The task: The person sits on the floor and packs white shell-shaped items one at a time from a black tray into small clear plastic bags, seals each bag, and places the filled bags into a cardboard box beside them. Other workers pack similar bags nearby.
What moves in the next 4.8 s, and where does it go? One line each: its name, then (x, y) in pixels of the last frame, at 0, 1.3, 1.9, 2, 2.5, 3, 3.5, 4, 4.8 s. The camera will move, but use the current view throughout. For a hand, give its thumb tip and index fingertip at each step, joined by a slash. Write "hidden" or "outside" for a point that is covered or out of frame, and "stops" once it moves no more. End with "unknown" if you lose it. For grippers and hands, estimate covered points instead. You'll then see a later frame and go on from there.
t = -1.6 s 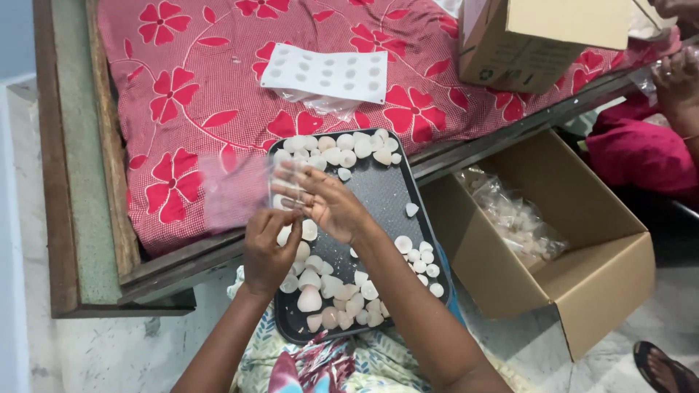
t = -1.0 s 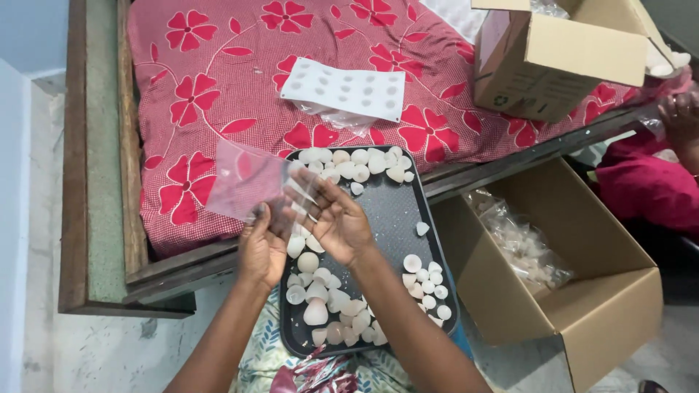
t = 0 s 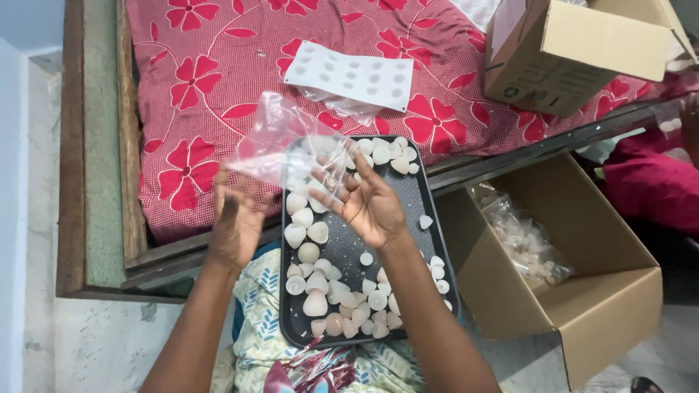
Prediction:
clear plastic zip bag: (289, 147) (240, 200) (252, 205) (254, 205) (265, 207) (270, 209) (268, 209) (272, 208) (292, 213)
large white shell-shaped piece: (319, 202) (319, 202) (341, 192) (342, 192) (317, 211) (317, 212) (338, 200) (311, 203) hidden
left hand: (246, 195)/(233, 162) (234, 193)/(269, 175) (249, 194)/(285, 179) (252, 194)/(290, 181) (262, 200)/(301, 184) (268, 201)/(307, 185) (259, 197)/(306, 187) (258, 202)/(306, 188) (284, 207)/(324, 201)
right hand: (361, 162)/(340, 145) (351, 198)/(345, 192) (359, 181)/(343, 186) (359, 180)/(341, 188) (319, 225)/(322, 192) (323, 213)/(325, 205) (356, 184)/(352, 185) (326, 205)/(329, 200) (303, 240)/(298, 226)

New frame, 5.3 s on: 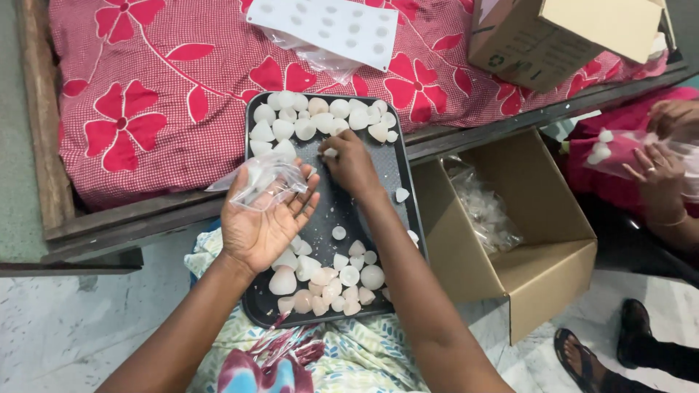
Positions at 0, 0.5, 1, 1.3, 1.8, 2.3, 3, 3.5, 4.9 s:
clear plastic zip bag: (263, 180) (266, 181) (259, 179) (251, 178) (258, 176) (257, 176) (253, 177) (254, 171) (303, 176)
white shell-shaped piece: (305, 129) (305, 129) (305, 129) (305, 129) (301, 136) (349, 166) (362, 179) stops
left hand: (242, 166)/(299, 162) (230, 164)/(295, 161) (241, 167)/(293, 168) (238, 165)/(288, 162) (228, 162)/(293, 159) (235, 164)/(294, 163) (224, 162)/(289, 156) (236, 159)/(295, 158) (259, 159)/(259, 156)
right hand: (325, 158)/(321, 147) (315, 169)/(321, 151) (268, 198)/(288, 182) (273, 177)/(277, 168) (306, 147)/(298, 120) (344, 178)/(350, 151) (291, 239)/(296, 219) (275, 183)/(277, 160) (344, 161)/(355, 155)

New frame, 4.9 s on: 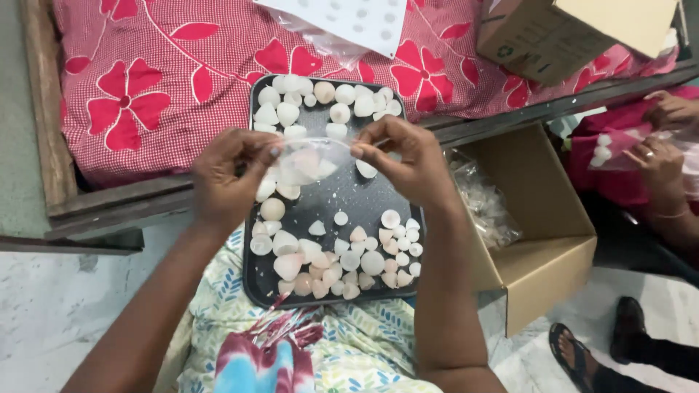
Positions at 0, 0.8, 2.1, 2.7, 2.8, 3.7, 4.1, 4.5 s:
clear plastic zip bag: (311, 160) (316, 156) (312, 178) (312, 188) (312, 189) (342, 170) (414, 162) (478, 192)
left hand: (268, 143)/(268, 139) (274, 138)/(268, 134) (296, 167)/(295, 160) (312, 181)/(308, 167) (309, 177)/(305, 168) (308, 176)/(318, 164) (390, 205)/(394, 177) (455, 207)/(456, 201)
right hand: (353, 147)/(364, 141) (370, 142)/(375, 136) (337, 167)/(341, 156) (323, 177)/(327, 166) (320, 178)/(325, 166) (380, 158)/(385, 154) (473, 146)/(471, 145) (529, 195)/(528, 194)

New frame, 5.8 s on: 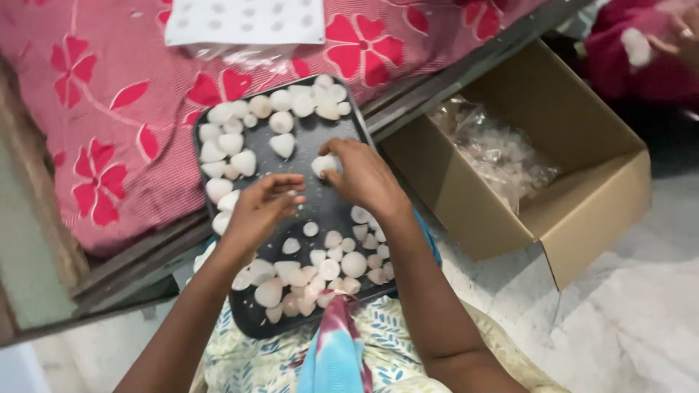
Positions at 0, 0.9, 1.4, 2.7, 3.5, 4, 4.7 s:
clear plastic zip bag: hidden hidden hidden (216, 182) (215, 161) (152, 190) (155, 179)
white shell-shaped piece: (324, 166) (281, 197) (272, 163) stops
left hand: (293, 195)/(298, 182) (220, 210)/(219, 196) (236, 222)/(241, 203) (209, 221)/(228, 167) (225, 192)/(218, 182) (134, 214)/(195, 160) (100, 206)/(200, 157)
right hand: (321, 170)/(323, 151) (239, 260)/(218, 226) (265, 177)/(271, 162) (295, 140)/(278, 130) (253, 176)/(256, 162) (207, 212)/(196, 199) (200, 228)/(186, 217)

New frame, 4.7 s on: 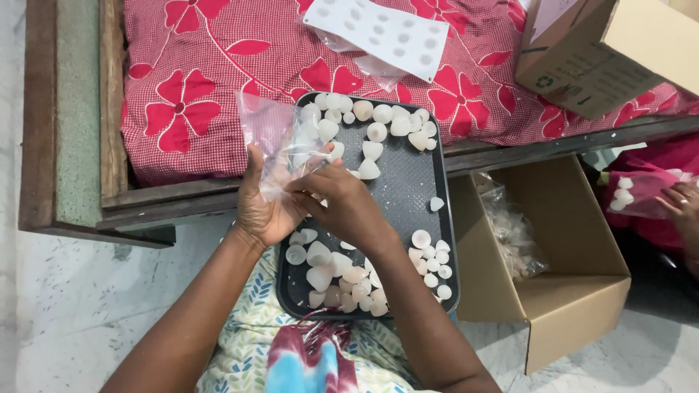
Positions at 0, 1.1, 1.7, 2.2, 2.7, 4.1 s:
clear plastic zip bag: (282, 142) (269, 142) (260, 148) (267, 151) (275, 160) (268, 156)
cream shell-shaped piece: hidden hidden (331, 211) (319, 183) (287, 170) (275, 163)
left hand: (243, 148)/(314, 137) (286, 172)/(314, 147) (256, 151)/(293, 136) (258, 150)/(304, 142) (269, 159)/(306, 149) (261, 154)/(289, 150)
right hand: (298, 199)/(294, 185) (314, 166)/(314, 164) (333, 210)/(335, 186) (307, 196)/(328, 168) (334, 188)/(333, 179) (309, 239)/(299, 223)

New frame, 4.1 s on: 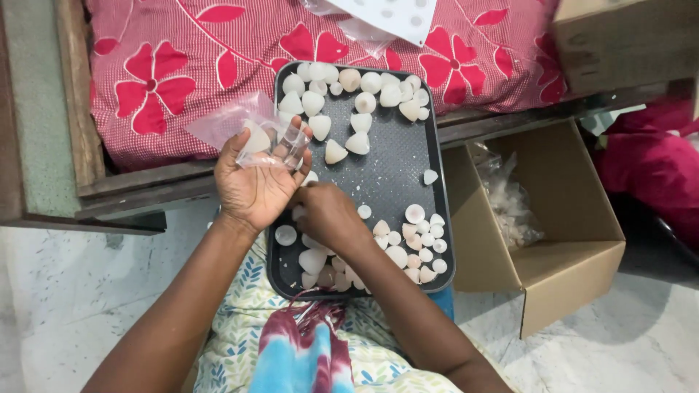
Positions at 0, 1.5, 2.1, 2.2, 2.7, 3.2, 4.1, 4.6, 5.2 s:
clear plastic zip bag: (251, 133) (273, 152) (293, 151) (297, 155) (349, 154) (345, 157) (340, 161) (334, 168) (332, 171)
large white shell-shaped piece: (309, 179) (304, 165) (298, 162) (296, 164) (343, 157) (340, 164) (333, 172) hidden hidden
left hand: (242, 132)/(274, 126) (264, 145)/(308, 133) (266, 145)/(310, 123) (257, 134)/(324, 128) (307, 166)/(288, 129) (311, 161)/(309, 155) (313, 166)/(311, 161) (313, 167)/(312, 161) (317, 169)/(315, 163)
right hand: (301, 220)/(291, 204) (309, 184)/(315, 143) (338, 150)/(330, 133) (344, 147)/(338, 132) (381, 139)/(375, 133) (383, 142)/(382, 136) (375, 146)/(379, 144) (359, 159)/(364, 148) (347, 166)/(351, 158)

